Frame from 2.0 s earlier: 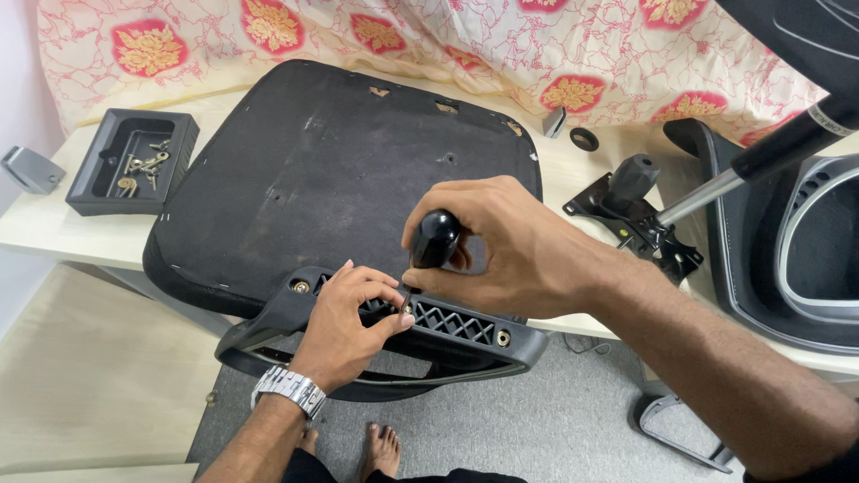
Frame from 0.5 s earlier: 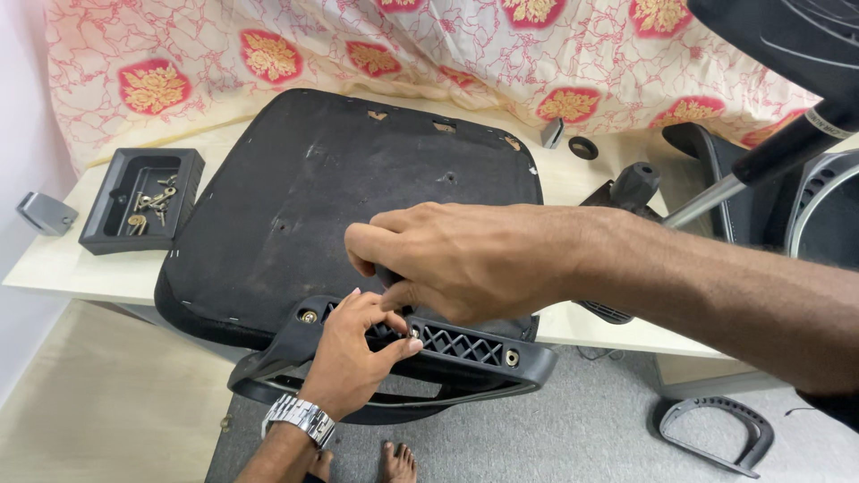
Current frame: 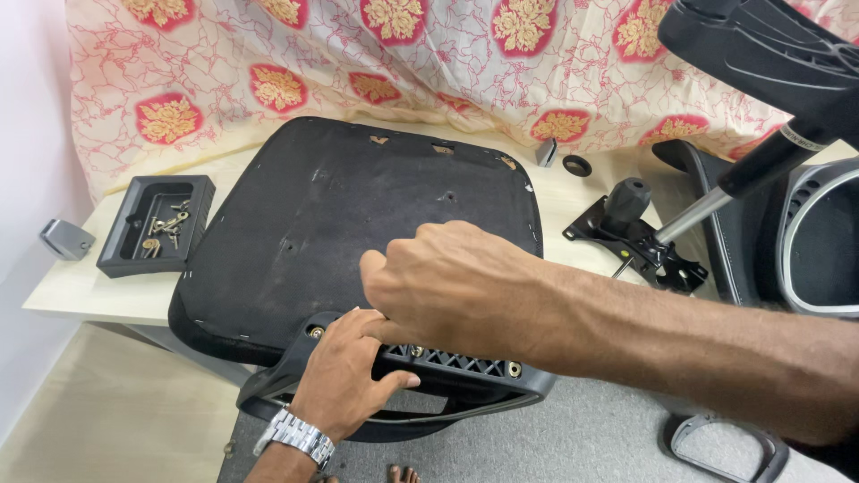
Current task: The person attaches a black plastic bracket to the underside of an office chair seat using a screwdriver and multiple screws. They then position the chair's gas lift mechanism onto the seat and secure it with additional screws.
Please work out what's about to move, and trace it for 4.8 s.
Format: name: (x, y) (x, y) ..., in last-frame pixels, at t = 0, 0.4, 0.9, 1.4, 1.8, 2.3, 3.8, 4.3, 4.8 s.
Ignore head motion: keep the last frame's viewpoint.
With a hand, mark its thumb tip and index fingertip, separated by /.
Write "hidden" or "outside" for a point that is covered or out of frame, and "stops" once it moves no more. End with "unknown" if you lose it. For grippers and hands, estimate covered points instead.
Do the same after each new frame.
black-handled screwdriver: (396, 304) (400, 316) (426, 310) (394, 321) (421, 309) (448, 297) (484, 287) (490, 279) (495, 285)
metal screw: (416, 350) (413, 357) (402, 358) (387, 360) (393, 358) (400, 355) (424, 338) stops
left hand: (418, 383)/(396, 330) (400, 387)/(398, 312) (401, 377)/(400, 304) (420, 380)/(401, 309) (422, 378)/(407, 328) (422, 382)/(405, 316) (150, 250)/(163, 235) (162, 253)/(163, 245) (159, 260)/(159, 240)
right hand: (364, 337)/(413, 289) (404, 329)/(384, 311) (410, 320)/(461, 294) (396, 344)/(400, 311) (410, 352)/(410, 334) (434, 262)/(507, 265) (500, 292)/(486, 313) (505, 287)/(491, 310) (513, 295)/(493, 313)

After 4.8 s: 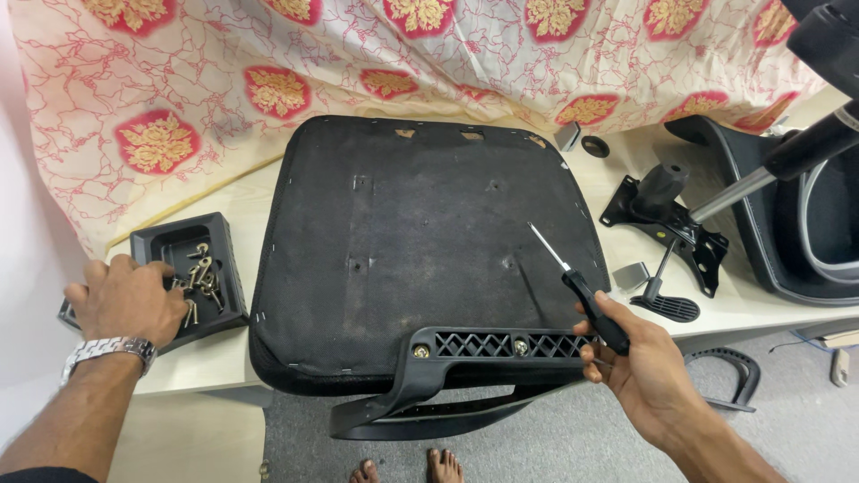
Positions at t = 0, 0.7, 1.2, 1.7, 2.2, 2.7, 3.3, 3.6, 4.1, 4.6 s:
black-handled screwdriver: (578, 287) (657, 262) (625, 321) (652, 329) (645, 329) (604, 321) (601, 324) (601, 341) (603, 328) (607, 329)
metal screw: hidden (279, 273) (581, 359) (599, 349) (599, 356) (589, 352) stops
left hand: (178, 299)/(170, 275) (290, 282)/(276, 270) (584, 361)/(575, 357) (580, 394)/(565, 329) (571, 381)/(569, 333) stops
right hand: (605, 297)/(577, 314) (642, 284)/(631, 277) (590, 345)/(580, 364) (613, 340)/(604, 354) (613, 350)/(608, 356) (595, 349)/(599, 354) (592, 352)/(596, 354) (595, 365)/(600, 363) (598, 359)/(596, 357) (595, 354)/(595, 356)

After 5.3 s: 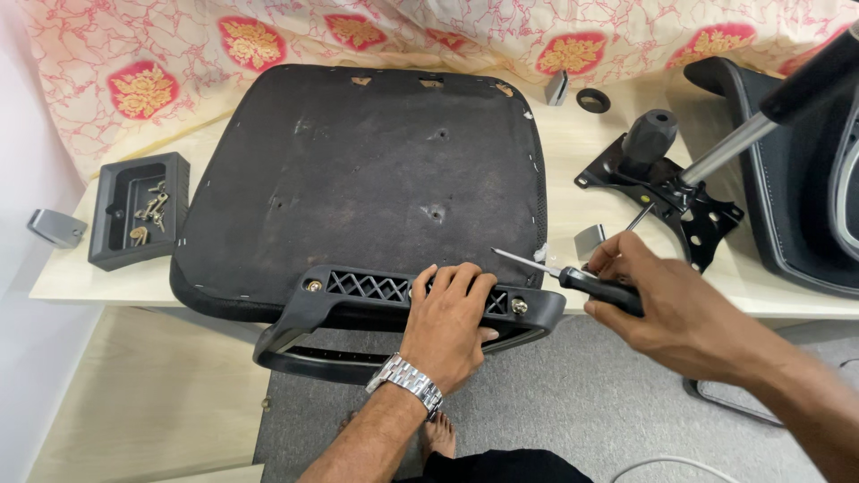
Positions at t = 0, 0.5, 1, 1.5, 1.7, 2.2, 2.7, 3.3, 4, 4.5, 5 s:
black-handled screwdriver: (573, 278) (610, 311) (573, 286) (565, 250) (582, 240) (585, 246) (622, 265) (596, 261) (625, 299) (587, 268) (588, 271)
left hand: (492, 331)/(493, 279) (493, 334)/(492, 281) (498, 338)/(494, 276) (541, 295)/(547, 290) (548, 298)/(551, 284) (583, 283)/(573, 256) (583, 310)/(571, 275) (554, 304)/(560, 283) (557, 320)/(579, 302) (550, 312)/(556, 289) (547, 316)/(556, 280)
right hand: (575, 304)/(587, 267) (635, 338)/(625, 310) (584, 294)/(619, 315) (570, 272)/(553, 231) (579, 243)/(621, 247) (587, 201)/(600, 215) (579, 266)/(627, 265) (546, 280)/(600, 253) (577, 309)/(631, 296) (544, 284)/(598, 277) (553, 306)/(561, 274)

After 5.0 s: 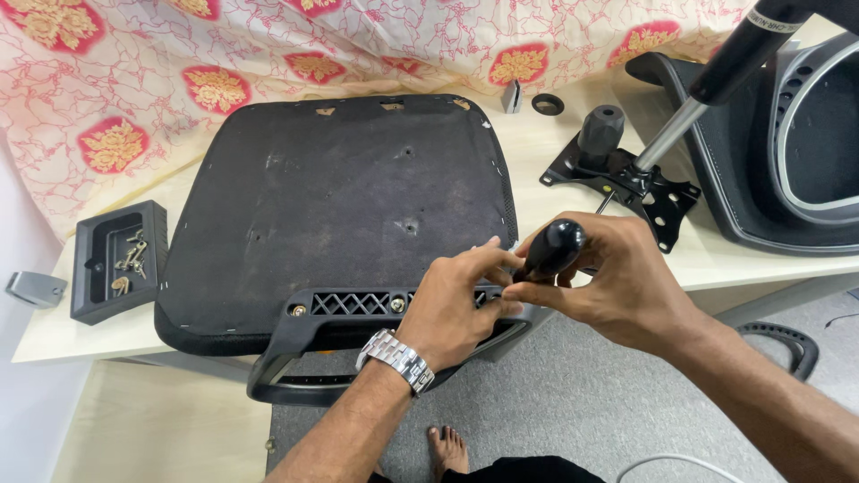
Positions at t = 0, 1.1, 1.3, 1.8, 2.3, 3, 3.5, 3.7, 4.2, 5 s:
black-handled screwdriver: (545, 258) (593, 276) (581, 262) (530, 248) (544, 228) (541, 221) (546, 242) (544, 240) (558, 256) (550, 259)
metal screw: (481, 297) (494, 298) (491, 299) (483, 298) (498, 297) (495, 299) (492, 301) (492, 302) (496, 299) (499, 290)
left hand: (517, 306)/(521, 272) (512, 308)/(503, 298) (506, 303)/(501, 297) (498, 299)/(493, 295) (507, 337)/(491, 284) (504, 338)/(489, 286) (494, 333)/(485, 285) stops
right hand: (519, 294)/(522, 264) (546, 277)/(561, 259) (579, 281)/(582, 249) (541, 267)/(521, 239) (545, 234)/(583, 219) (537, 233)/(530, 186) (546, 207)/(614, 215) (556, 250)/(567, 198) (542, 275)/(572, 247) (562, 278)/(567, 252)

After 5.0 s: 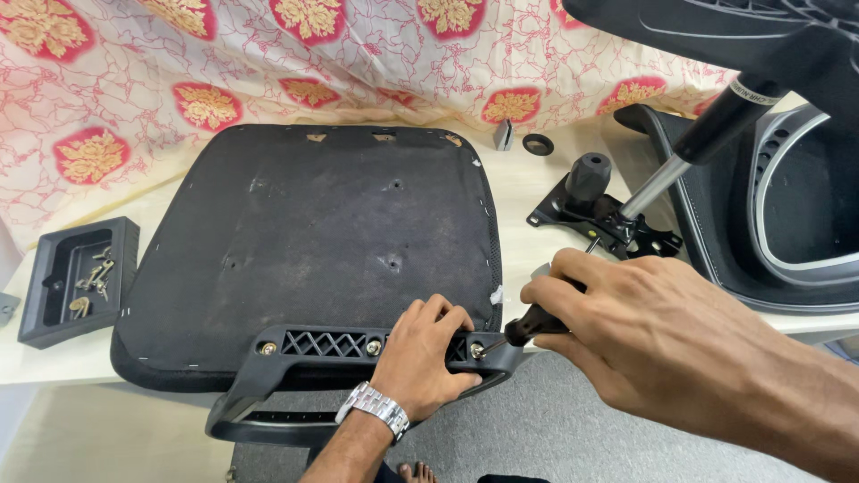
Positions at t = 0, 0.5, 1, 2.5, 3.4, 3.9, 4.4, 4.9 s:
black-handled screwdriver: (532, 323) (541, 340) (531, 327) (539, 343) (603, 330) (633, 314) (562, 323) (543, 331)
metal screw: (478, 352) (476, 353) (465, 368) (472, 362) (480, 354) stops
left hand: (477, 385)/(468, 333) (485, 385)/(457, 337) (480, 388)/(449, 338) (480, 386)/(446, 340) (498, 364)/(479, 354) (499, 371)/(482, 346) (494, 369)/(485, 330) (488, 366)/(494, 342)
right hand: (543, 347)/(549, 317) (539, 364)/(536, 313) (512, 332)/(521, 275) (536, 324)/(574, 342) (648, 290)/(652, 346) (706, 313)/(683, 347) (514, 371)/(531, 355) (503, 387)/(509, 347)

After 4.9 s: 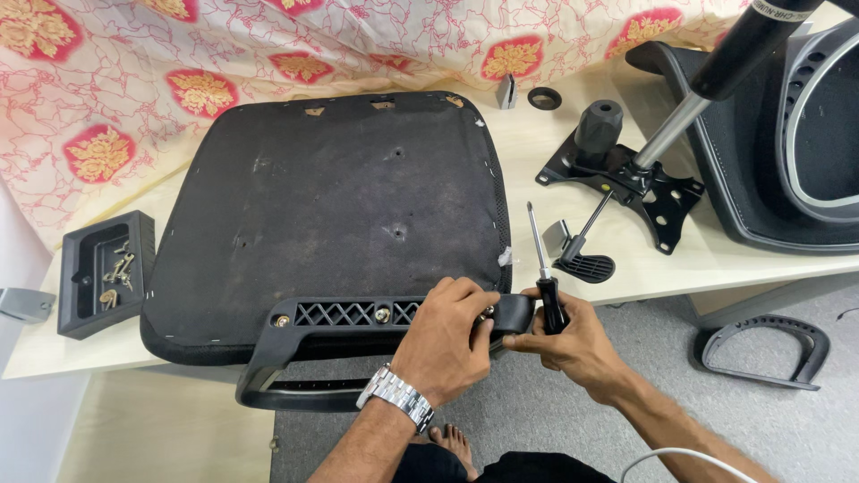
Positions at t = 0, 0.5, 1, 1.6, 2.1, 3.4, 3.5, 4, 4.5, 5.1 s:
black-handled screwdriver: (548, 286) (544, 289) (541, 289) (541, 287) (514, 273) (470, 295) (472, 289) (478, 292) (481, 307) (477, 304)
left hand: (490, 324)/(495, 300) (492, 323)/(500, 309) (483, 319)/(494, 313) (486, 314)/(485, 309) (481, 335)/(458, 303) (437, 361)/(395, 260) stops
right hand: (509, 344)/(514, 306) (506, 346)/(514, 310) (506, 343)/(513, 308) (500, 348)/(514, 310) (496, 309)/(499, 291) (465, 310)/(494, 320) (459, 303)/(494, 326) (476, 307)/(495, 322) (486, 323)/(499, 320) (470, 321)/(502, 327)

